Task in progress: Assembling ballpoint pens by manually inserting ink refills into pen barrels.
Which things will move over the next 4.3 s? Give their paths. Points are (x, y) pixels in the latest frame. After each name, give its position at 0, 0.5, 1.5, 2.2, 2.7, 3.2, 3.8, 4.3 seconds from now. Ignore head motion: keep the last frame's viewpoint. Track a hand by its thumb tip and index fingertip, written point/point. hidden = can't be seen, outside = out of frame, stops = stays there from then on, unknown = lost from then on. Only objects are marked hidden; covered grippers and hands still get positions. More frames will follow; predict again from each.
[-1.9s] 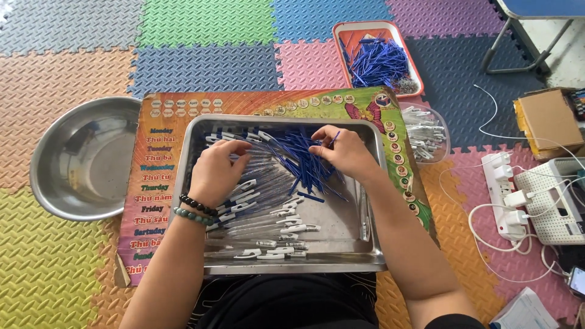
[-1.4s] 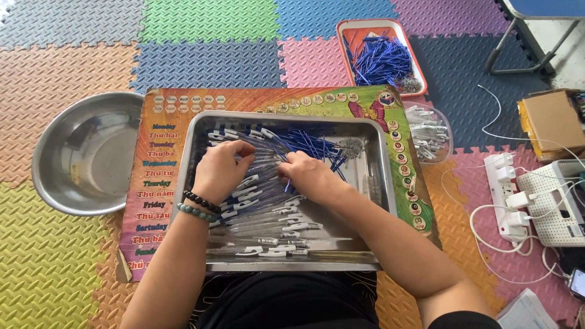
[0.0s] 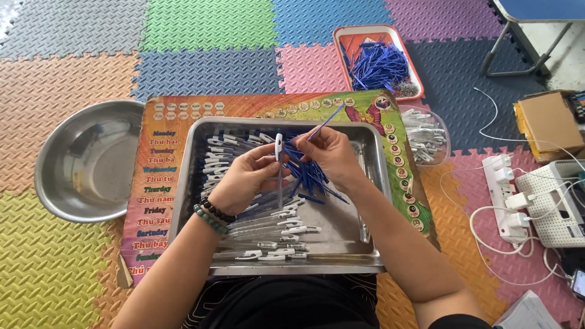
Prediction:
clear pen barrel with white clip: (280, 168) (280, 169) (278, 169) (285, 174) (286, 177) (286, 177) (286, 179) (285, 182)
blue ink refill: (326, 122) (315, 144) (301, 167) (327, 137) (331, 139) (333, 136) (332, 136) (348, 130)
blue ink refill: hidden hidden hidden hidden hidden hidden (300, 146) (312, 136)
left hand: (278, 164)/(281, 144) (279, 166)/(280, 144) (278, 163)/(278, 146) (290, 177)/(290, 156) (291, 180)/(291, 159) (291, 181)/(291, 159) (290, 182)/(291, 160) (289, 187)/(292, 165)
right hand: (298, 143)/(301, 143) (283, 158)/(287, 150) (282, 160)/(278, 160) (295, 137)/(297, 142) (297, 138)/(301, 145) (297, 137)/(305, 146) (305, 133)/(296, 132) (319, 120)/(312, 118)

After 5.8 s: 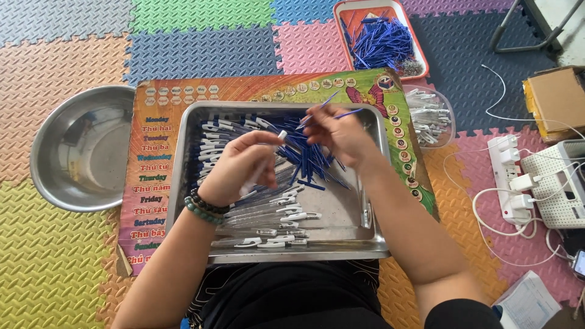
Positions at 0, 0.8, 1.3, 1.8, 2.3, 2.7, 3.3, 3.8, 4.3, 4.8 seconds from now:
clear pen barrel with white clip: (263, 164) (267, 194) (267, 200) stops
clear pen barrel with white clip: hidden (276, 133) (276, 133) (275, 132) (254, 140) (280, 160) (283, 158) (282, 155) stops
blue ink refill: (344, 115) (363, 98) (310, 118) (288, 172) (302, 146) (293, 123) (316, 118) (312, 129) (303, 140) (315, 131)
left hand: (268, 147)/(278, 138) (268, 200)/(268, 191) (265, 200)/(267, 198) (246, 142)/(249, 136) (255, 130)/(249, 122) (281, 147)/(282, 134) (285, 155)/(283, 126) (285, 152)/(279, 123) stops
right hand: (317, 107)/(310, 113) (360, 106)/(360, 109) (313, 134)/(314, 132) (285, 169)/(287, 167) (280, 160)/(280, 162) (294, 134)/(294, 120) (292, 130)/(299, 126) (284, 142)/(291, 137) (283, 143)/(286, 141) (284, 140)/(290, 137)

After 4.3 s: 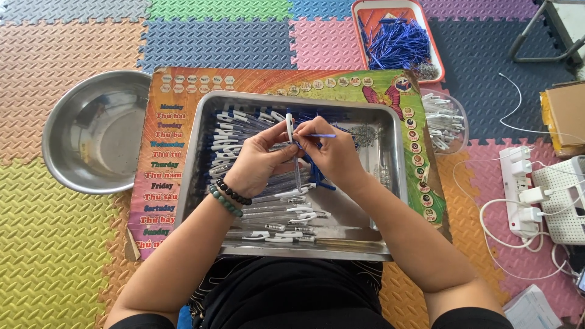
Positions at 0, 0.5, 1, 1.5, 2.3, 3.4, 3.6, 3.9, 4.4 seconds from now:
clear pen barrel with white clip: (293, 150) (292, 148) (293, 150) (298, 160) (295, 170) (273, 158) (281, 172) (274, 196) (272, 207)
blue ink refill: (317, 136) (330, 127) (312, 160) (341, 111) (357, 105) (338, 118) (368, 102) (353, 104) (354, 104)
blue ink refill: hidden hidden hidden hidden hidden (315, 119) (340, 104) (334, 108) (342, 98)
left hand: (298, 146)/(290, 118) (296, 144)/(290, 115) (296, 145)/(287, 117) (302, 160)/(302, 135) (298, 168)/(302, 143) (281, 140)/(288, 134) (289, 157)/(295, 133) (288, 202)/(288, 194) (285, 199)/(290, 194)
right hand: (297, 138)/(301, 136) (298, 135)/(305, 132) (298, 144)/(292, 142) (307, 116)/(308, 123) (331, 104)/(325, 109) (313, 116)/(305, 122) (340, 100)/(335, 104) (325, 109)/(325, 118) (333, 107)/(334, 116)

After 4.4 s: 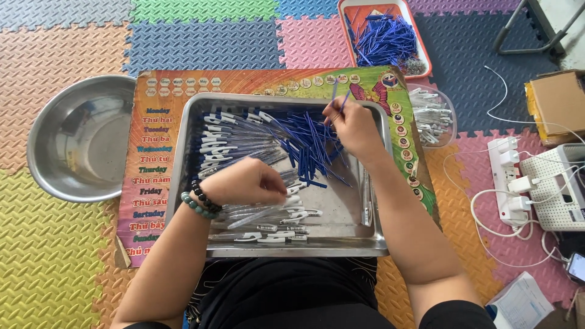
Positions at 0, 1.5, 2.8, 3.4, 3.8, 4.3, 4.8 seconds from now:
clear pen barrel with white clip: hidden hidden (275, 140) (263, 120) (282, 148) stops
blue ink refill: hidden hidden hidden (329, 145) (311, 106) (317, 114) (309, 125)
left hand: (279, 200)/(283, 194) (257, 169)/(258, 166) (257, 142)/(262, 131) (257, 100)/(254, 82) (276, 133)/(280, 113) stops
right hand: (324, 106)/(325, 115) (344, 174)/(348, 170) (373, 140)/(375, 142) (330, 146)/(330, 141) (300, 108)/(301, 110) (288, 132)/(289, 127) (286, 135)/(288, 130)

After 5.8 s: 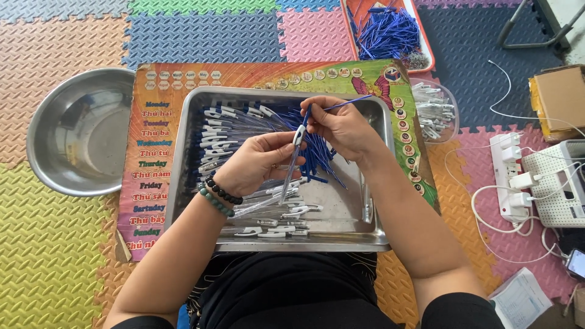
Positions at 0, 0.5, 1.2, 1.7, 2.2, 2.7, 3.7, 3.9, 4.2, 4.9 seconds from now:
clear pen barrel with white clip: (292, 163) (290, 163) (284, 166) (262, 153) (264, 191) (268, 188) (271, 191) (271, 191) hidden hidden
clear pen barrel with white clip: hidden hidden hidden hidden hidden hidden (255, 166) (261, 162) (275, 131) (285, 143)
blue ink refill: (346, 103) (343, 109) (327, 127) (332, 120) (342, 116) (356, 106) (351, 118) (346, 95) (308, 97) (336, 98)
left hand: (291, 146)/(299, 135) (290, 145)/(297, 134) (282, 140)/(290, 128) (271, 133)/(282, 127) (276, 170)/(288, 145) (276, 182)/(276, 179) (238, 188)/(239, 188) (243, 178)/(243, 173) (265, 143)/(269, 130) (278, 119)/(283, 111)
right hand: (312, 105)/(303, 104) (303, 113)/(300, 112) (301, 109)/(297, 106) (295, 122)/(289, 116) (309, 132)/(313, 119) (359, 125)/(361, 120) (330, 123)/(328, 128) (321, 119)/(330, 122) (315, 112)/(308, 120) (311, 107)/(311, 106)

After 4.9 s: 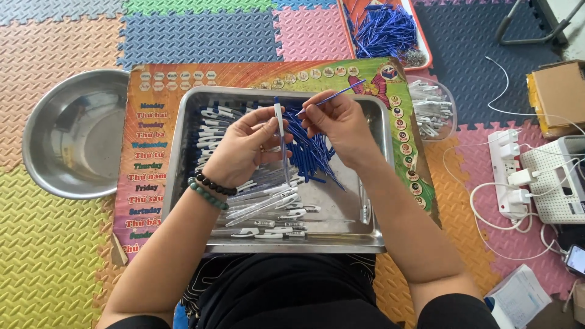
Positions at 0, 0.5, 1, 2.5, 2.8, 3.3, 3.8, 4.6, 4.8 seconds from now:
clear pen barrel with white clip: (282, 143) (284, 146) (284, 146) (293, 177) (290, 191) (275, 198) (276, 191) (265, 200) (263, 205)
blue ink refill: (333, 97) (323, 112) (319, 117) (349, 117) (347, 115) (353, 107) (351, 105) (348, 102) (359, 100)
blue ink refill: hidden hidden hidden hidden hidden (313, 125) (291, 137) hidden hidden
left hand: (274, 119)/(280, 110) (286, 141)/(288, 113) (285, 139)/(288, 112) (294, 172)/(303, 153) (291, 184)/(299, 163) (276, 189)/(293, 153) (274, 179)/(287, 146) (274, 201)/(278, 193) (259, 183)/(263, 180)
right hand: (308, 106)/(308, 105) (291, 122)/(294, 119) (290, 129)/(293, 126) (319, 108)/(306, 109) (318, 106)/(308, 111) (323, 99)/(318, 108) (300, 121)/(296, 130) (348, 93)/(345, 101) (355, 93)/(355, 103)

